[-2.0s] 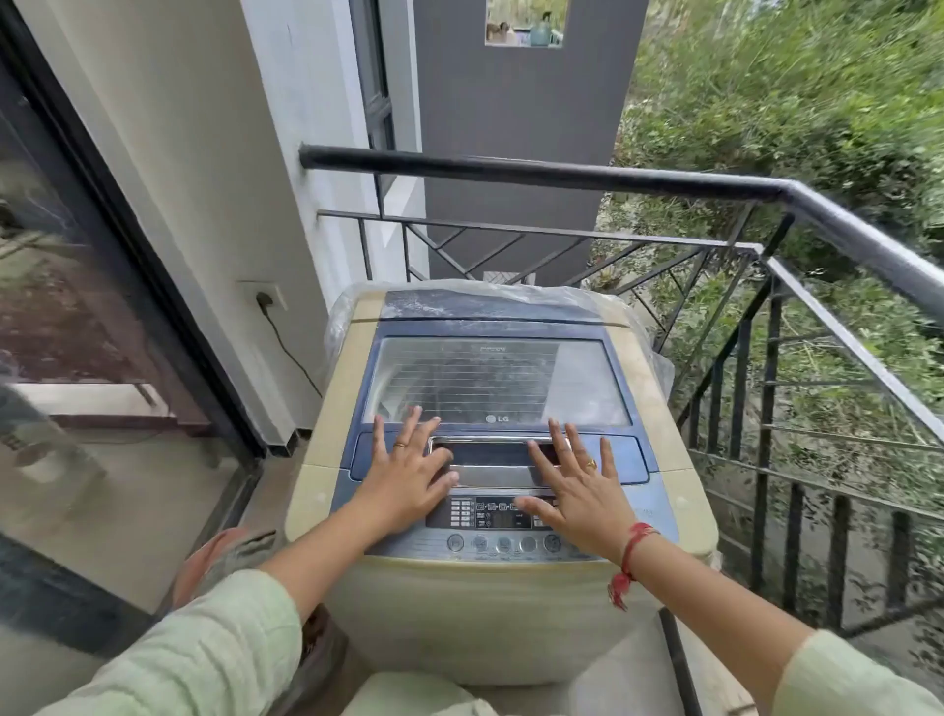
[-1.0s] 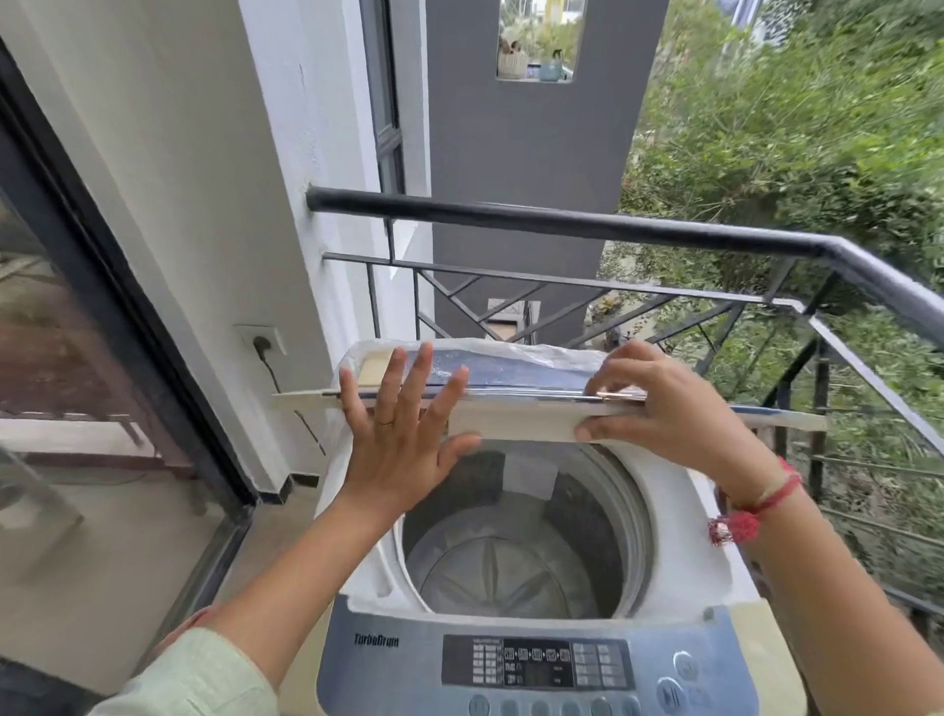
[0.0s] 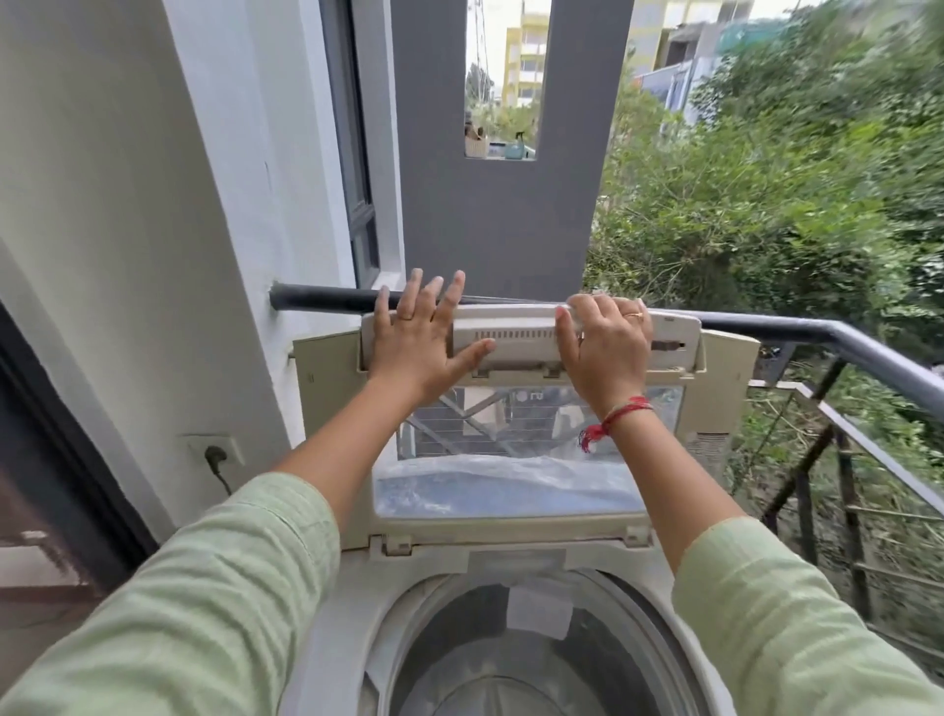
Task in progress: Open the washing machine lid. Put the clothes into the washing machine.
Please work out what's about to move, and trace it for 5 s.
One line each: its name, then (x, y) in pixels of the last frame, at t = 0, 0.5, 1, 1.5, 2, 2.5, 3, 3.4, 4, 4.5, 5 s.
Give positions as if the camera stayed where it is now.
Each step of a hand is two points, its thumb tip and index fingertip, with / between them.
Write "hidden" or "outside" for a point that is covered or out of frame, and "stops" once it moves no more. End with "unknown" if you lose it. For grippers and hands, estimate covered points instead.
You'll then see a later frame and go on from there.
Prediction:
washing machine lid with window: (519, 425) (526, 438) (530, 469) outside stops
left hand: (493, 339)/(457, 273) (490, 356)/(453, 276) (468, 414)/(449, 330) (355, 589)/(309, 509) outside outside outside outside outside outside outside
right hand: (566, 304)/(574, 313) (576, 316)/(581, 319) (537, 374)/(569, 327) (466, 598)/(482, 528) outside outside outside outside outside outside outside

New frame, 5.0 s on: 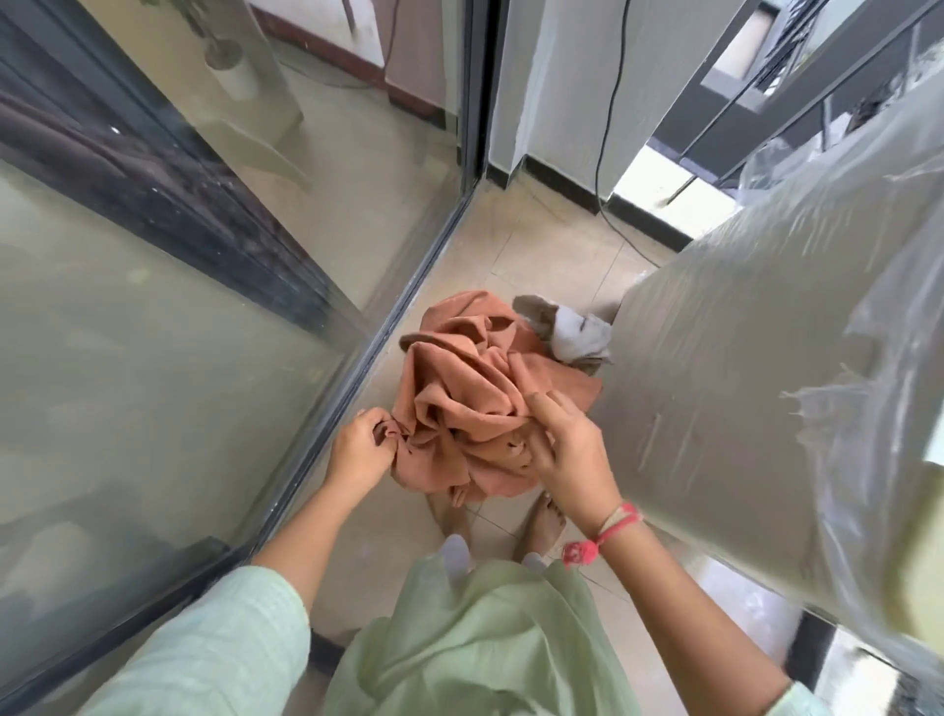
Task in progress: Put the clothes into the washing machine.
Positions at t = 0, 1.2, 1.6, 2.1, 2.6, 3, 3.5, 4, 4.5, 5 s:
large orange cloth: (472, 402) (524, 370) (532, 360) (572, 322) (680, 267) (535, 249) (430, 187) (585, 226) (702, 263) (505, 160)
left hand: (386, 439)/(393, 430) (222, 126)/(257, 94) (300, 172)/(328, 127) (440, 213)/(437, 186) unknown
right hand: (532, 430)/(516, 409) (819, 354)/outside outside unknown

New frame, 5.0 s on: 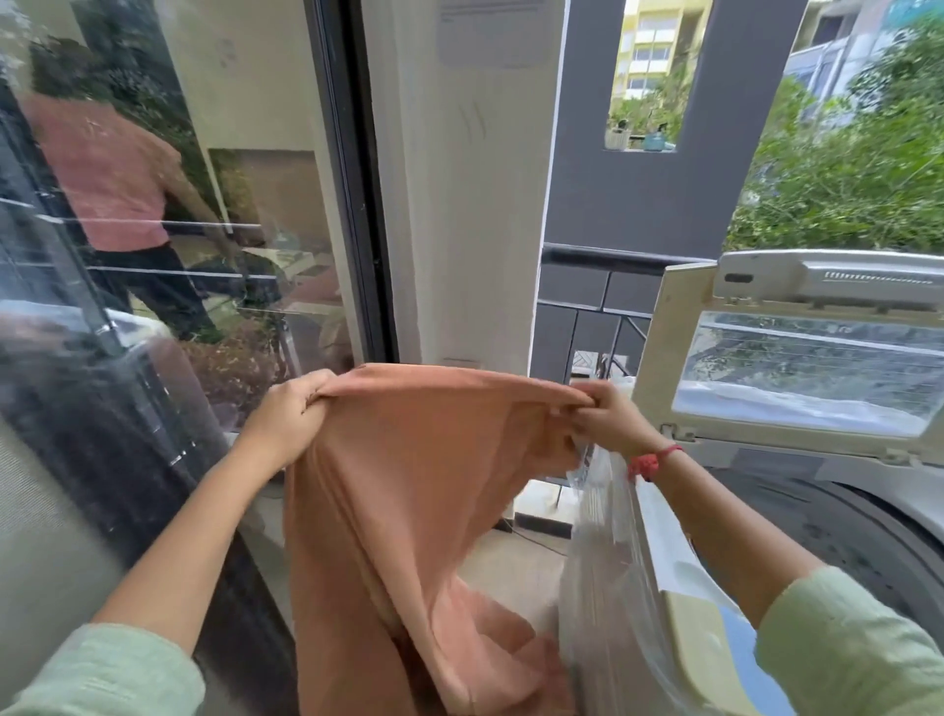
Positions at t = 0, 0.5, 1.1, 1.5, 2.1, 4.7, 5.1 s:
large orange cloth: (413, 509) (503, 513) (447, 504) (348, 495) (455, 440) (664, 378) (908, 464)
left hand: (327, 397)/(348, 396) (463, 372)/(476, 372) (389, 309)/(409, 297) (181, 194)/(201, 216) (411, 340)/(412, 326) unknown
right hand: (556, 421)/(555, 417) (526, 362)/(517, 330) (471, 480)/(469, 402) (467, 470)/(461, 486) (455, 298)/(434, 308) (762, 324)/(786, 313) outside

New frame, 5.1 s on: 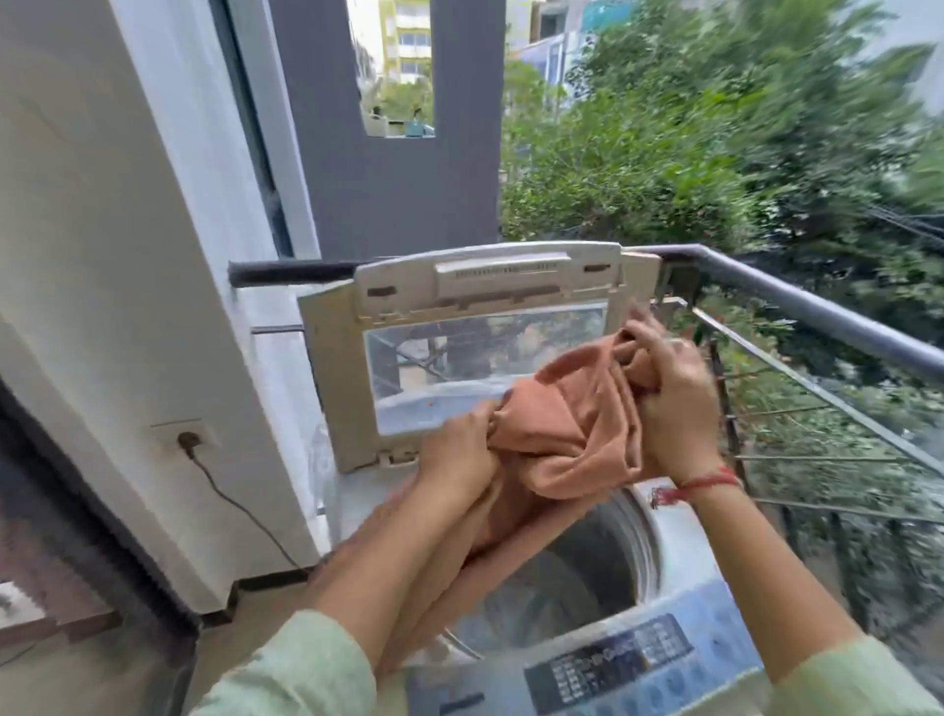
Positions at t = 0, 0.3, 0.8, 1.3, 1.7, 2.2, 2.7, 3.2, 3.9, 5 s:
large orange cloth: (538, 458) (415, 621) outside (282, 674) (468, 516) (331, 636) (322, 650) (510, 473) (394, 607) (447, 529)
left hand: (500, 458)/(493, 434) (474, 541)/(443, 496) outside/(254, 643) (309, 686)/(294, 620) (485, 507)/(485, 457) (315, 705)/(271, 591) (329, 688)/(271, 633) (462, 479)/(457, 442) (322, 659)/(274, 599) (514, 597)/(499, 548)
right hand: (642, 390)/(630, 343) (598, 517)/(592, 508) (322, 688)/(313, 580) (374, 579)/(364, 557) (607, 414)/(598, 396) (391, 605)/(386, 516) (333, 604)/(310, 589) (609, 376)/(612, 374) (423, 597)/(411, 504) (573, 519)/(573, 513)

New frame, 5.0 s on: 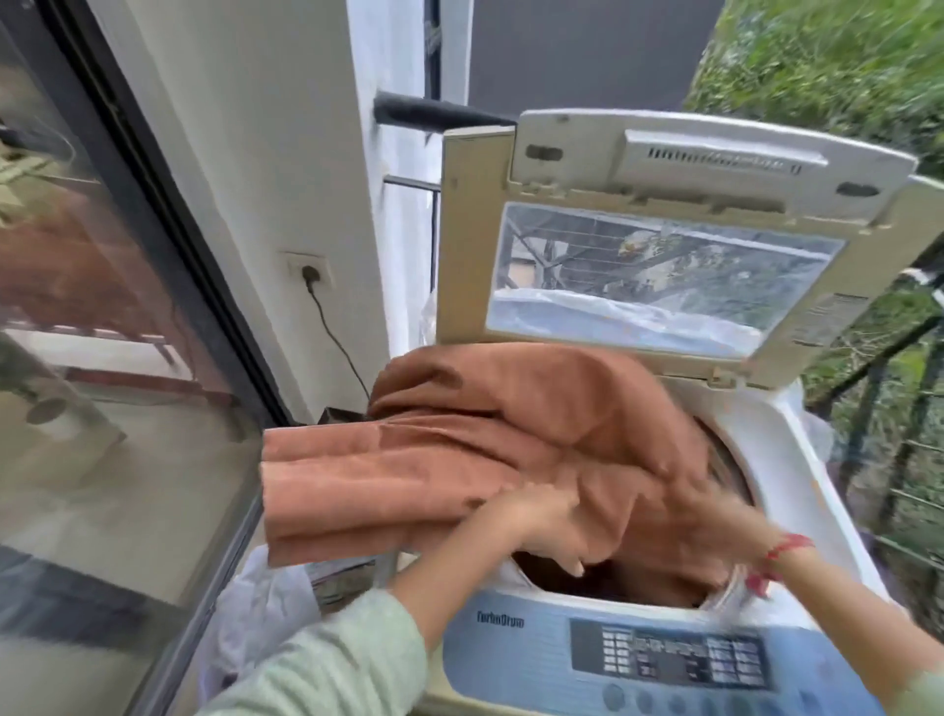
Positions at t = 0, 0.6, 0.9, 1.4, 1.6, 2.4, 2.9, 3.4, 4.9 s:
large orange cloth: (531, 450) (454, 468) (464, 459) (591, 542) (594, 535) (578, 548) stops
white towel: (263, 613) (263, 613) (263, 613) (263, 613) (263, 613) (263, 613) (263, 613) (252, 621) (693, 443)
left hand: (584, 546)/(580, 489) (351, 547)/(361, 461) (412, 440)/(416, 426) (531, 552)/(520, 543) (545, 540)/(533, 533) outside (177, 704)/(170, 675) outside/(227, 692) (664, 275)/(616, 277)
right hand: (677, 494)/(677, 487) (385, 501)/(388, 442) (505, 439)/(486, 435) (662, 561)/(657, 559) (644, 515)/(628, 508) (235, 584)/(220, 580) (250, 643)/(276, 609) (287, 595)/(291, 586) (715, 352)/(747, 268)

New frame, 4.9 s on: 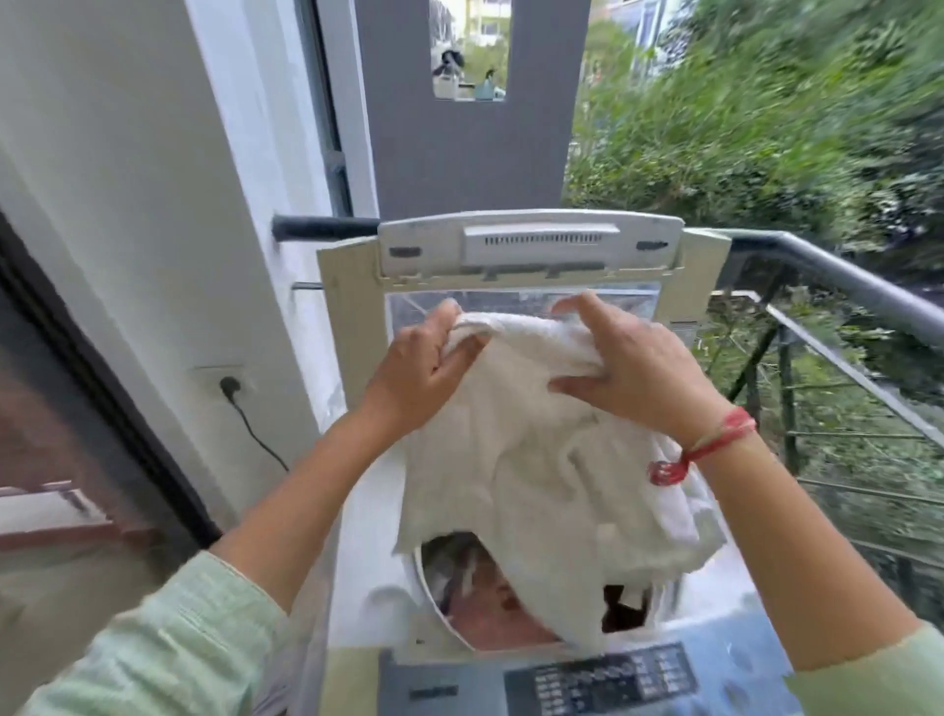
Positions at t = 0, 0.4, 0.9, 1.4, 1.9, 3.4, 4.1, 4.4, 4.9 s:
grey-green trousers with white lining: outside outside outside outside outside outside (99, 682) outside outside
white towel: (538, 465) (557, 495) (521, 512) (526, 596) (540, 562) stops
left hand: (491, 334)/(463, 341) (456, 504)/(458, 491) (450, 460)/(464, 458) (499, 587)/(493, 581) (153, 622)/(185, 625) outside (119, 683)/(113, 615) (17, 668)/outside outside
right hand: (553, 387)/(559, 318) (675, 468)/(658, 473) (617, 437)/(586, 426) (596, 598)/(574, 600) (333, 569)/(313, 563) (236, 690)/(235, 686) (92, 556)/(95, 556) (82, 611)/(106, 568) outside/(147, 711)

